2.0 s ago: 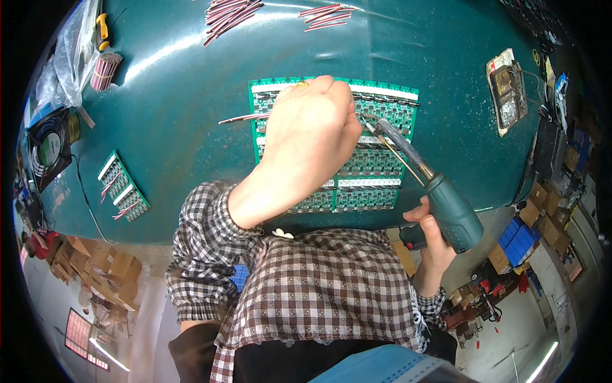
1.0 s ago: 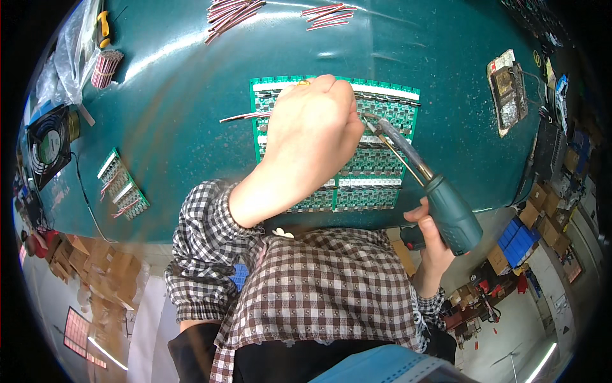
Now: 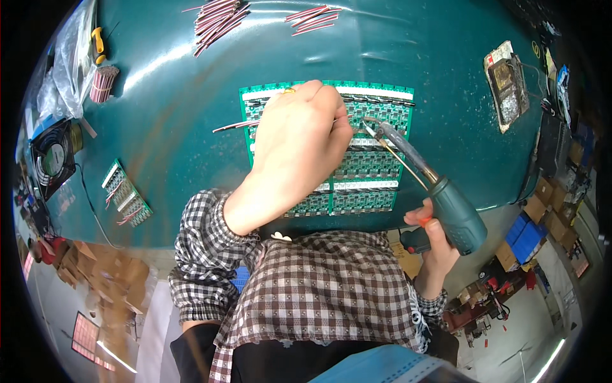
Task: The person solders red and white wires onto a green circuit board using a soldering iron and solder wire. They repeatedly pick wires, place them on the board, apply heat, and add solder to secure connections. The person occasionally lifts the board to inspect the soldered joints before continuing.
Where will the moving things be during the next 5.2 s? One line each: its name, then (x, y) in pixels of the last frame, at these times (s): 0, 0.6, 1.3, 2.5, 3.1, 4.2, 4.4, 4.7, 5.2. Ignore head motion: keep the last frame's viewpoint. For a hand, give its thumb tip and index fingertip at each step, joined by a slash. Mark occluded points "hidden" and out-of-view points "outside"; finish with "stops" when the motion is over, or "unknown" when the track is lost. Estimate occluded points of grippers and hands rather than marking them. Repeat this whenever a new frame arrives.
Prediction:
green soldering gun: (445, 193) (456, 183) (460, 167) (460, 176) (448, 193) (442, 195) stops
short red and white wire: (342, 119) (343, 119) (330, 124) (339, 121) (340, 119) hidden hidden hidden hidden
left hand: (337, 119)/(333, 116) (328, 126)/(337, 119) (313, 143)/(347, 122) (320, 131)/(336, 118) (335, 119)/(335, 116) (341, 120)/(338, 117) stops
right hand: (429, 221)/(429, 197) (446, 209)/(437, 187) (463, 192)/(439, 173) (459, 202)/(442, 180) (434, 221)/(434, 196) (420, 223)/(429, 197) stops

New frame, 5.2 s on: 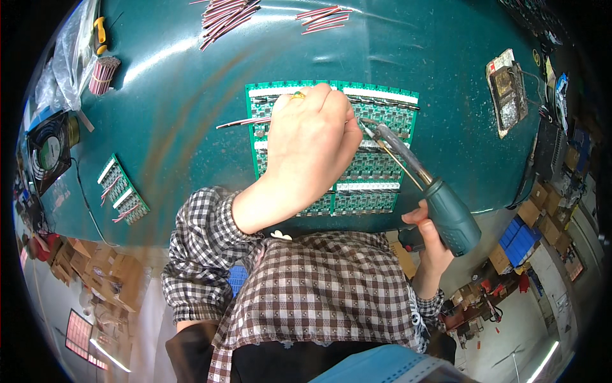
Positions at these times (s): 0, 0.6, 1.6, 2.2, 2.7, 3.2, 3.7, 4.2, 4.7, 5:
green soldering gun: (440, 194) (441, 196) (465, 183) (495, 165) (496, 171) (497, 167) (497, 163) (468, 152) (464, 148) (458, 147)
green circuit board panel: (373, 152) (373, 152) (373, 152) (376, 155) (420, 181) (423, 189) (380, 145) (374, 140) (375, 132) (372, 134)
short red and white wire: hidden hidden (347, 119) (346, 134) (345, 151) (345, 164) hidden hidden hidden hidden
left hand: (345, 121)/(343, 117) (345, 119)/(342, 118) (344, 124)/(341, 116) (362, 101)/(359, 75) (397, 118)/(387, 100) (401, 129)/(388, 108) (384, 90)/(373, 75) (366, 81)/(356, 64) (365, 76)/(355, 61) (363, 77)/(354, 63)
right hand: (418, 221)/(427, 198) (417, 222)/(428, 199) (463, 206)/(445, 185) (498, 179)/(481, 166) (502, 180)/(485, 165) (503, 178)/(485, 163) (500, 175)/(484, 160) (473, 168)/(450, 151) (470, 162)/(444, 147) (462, 160)/(437, 147)

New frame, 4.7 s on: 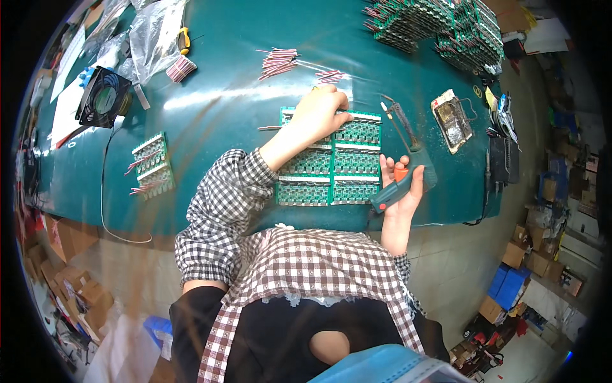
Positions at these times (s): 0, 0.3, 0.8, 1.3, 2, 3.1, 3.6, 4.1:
green soldering gun: (420, 159) (415, 159) (413, 159) (430, 159) (432, 161) (440, 152) (444, 162) (457, 152)
green circuit board panel: (356, 159) (354, 160) (349, 160) (344, 164) stops
short red and white wire: hidden hidden hidden hidden hidden (323, 71) (339, 91) (360, 118)
left hand: (349, 117)/(343, 108) (348, 117)/(343, 109) (335, 118)/(331, 109) (327, 87)/(322, 84) (316, 86)/(313, 81) (308, 80)/(310, 79) (318, 87)/(320, 85) (350, 124)/(352, 121)
right hand: (426, 168)/(405, 162) (420, 167)/(401, 163) (417, 167)/(399, 163) (433, 169)/(416, 163) (436, 174)/(417, 165) (436, 161)/(423, 154) (441, 168)/(425, 159) (454, 164)/(439, 150)

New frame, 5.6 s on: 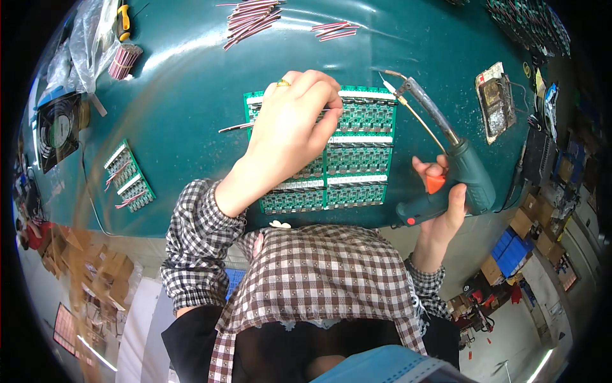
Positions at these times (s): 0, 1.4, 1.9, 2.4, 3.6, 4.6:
green soldering gun: (463, 159) (471, 175) (463, 180) (453, 183) (438, 184) (436, 185)
short red and white wire: (328, 109) (331, 118) (341, 119) stops
left hand: (332, 111)/(331, 105) (334, 119)/(329, 115) (341, 119)/(339, 116) stops
right hand: (465, 188)/(444, 154) (472, 205)/(448, 170) (463, 208)/(443, 178) (448, 211)/(436, 184) (428, 213)/(425, 187) (425, 214)/(422, 188)

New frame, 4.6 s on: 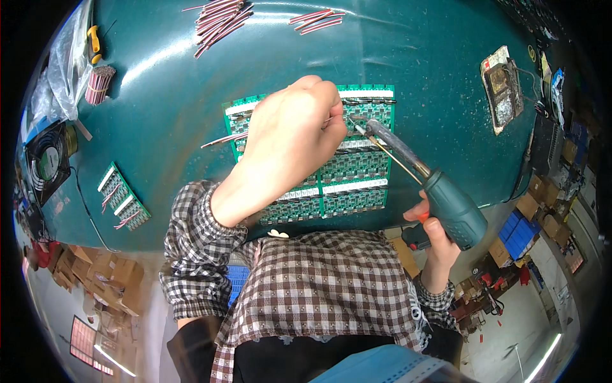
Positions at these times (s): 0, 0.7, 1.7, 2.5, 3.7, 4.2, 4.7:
green soldering gun: (440, 188) (436, 186) (436, 189) (478, 193) (525, 194) (509, 182) (496, 185)
short red and white wire: (331, 119) (331, 119) hidden (325, 118) (316, 115) stops
right hand: (428, 220)/(426, 189) (418, 220)/(422, 194) (417, 221)/(423, 196) (471, 219)/(457, 193) (512, 199)/(512, 191) (504, 198)/(520, 182) (500, 200)/(513, 184)

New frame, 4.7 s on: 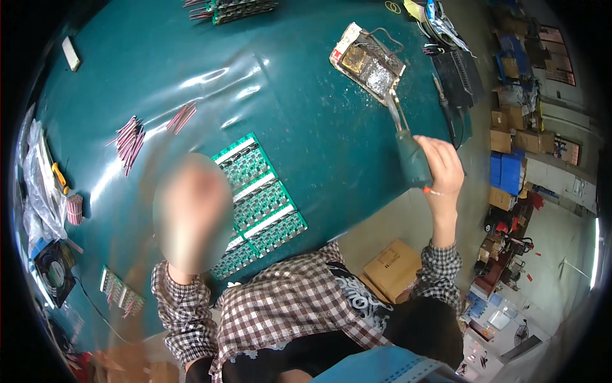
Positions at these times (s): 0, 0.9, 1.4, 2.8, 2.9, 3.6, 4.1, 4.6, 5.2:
green soldering gun: (408, 148) (421, 137) (435, 127) (359, 172) (353, 174) (337, 180) (334, 180) stops
short red and white wire: (211, 185) (213, 185) (213, 185) (223, 180) stops
right hand: (423, 160)/(423, 136) (408, 152)/(422, 142) (424, 139)/(426, 133) (360, 203)/(351, 182) (352, 204)/(345, 185) (333, 212)/(330, 191) unknown

